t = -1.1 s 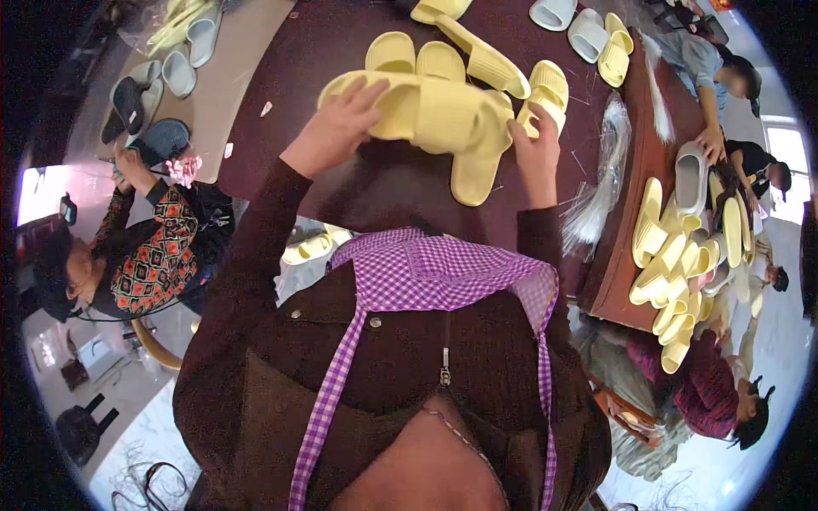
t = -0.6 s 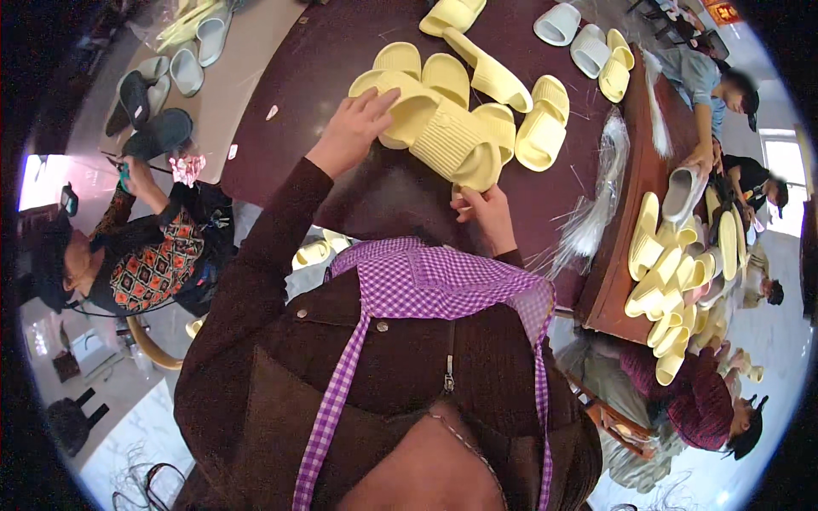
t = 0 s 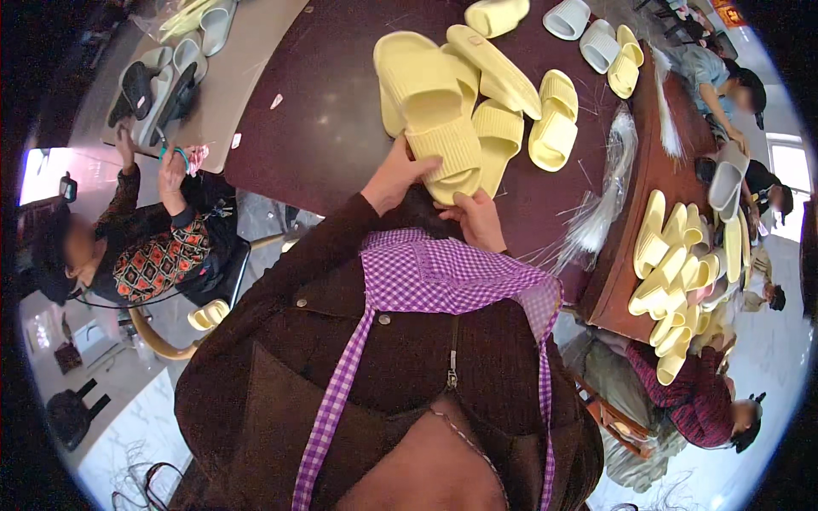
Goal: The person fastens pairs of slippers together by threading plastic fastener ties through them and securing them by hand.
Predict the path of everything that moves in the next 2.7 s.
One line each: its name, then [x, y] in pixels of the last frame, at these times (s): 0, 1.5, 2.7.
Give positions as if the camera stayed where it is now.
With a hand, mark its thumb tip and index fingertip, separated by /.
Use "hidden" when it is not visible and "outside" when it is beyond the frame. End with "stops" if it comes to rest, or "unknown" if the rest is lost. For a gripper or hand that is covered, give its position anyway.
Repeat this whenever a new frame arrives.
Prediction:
yellow slide slipper: [438, 138] [417, 152] [417, 138]
yellow slide slipper: [419, 92] [522, 174] [482, 146]
left hand: [437, 155]/[427, 129] [368, 134]/[375, 115] [396, 169]/[397, 156]
right hand: [458, 193]/[451, 184] [570, 189]/[565, 181] [554, 249]/[556, 247]

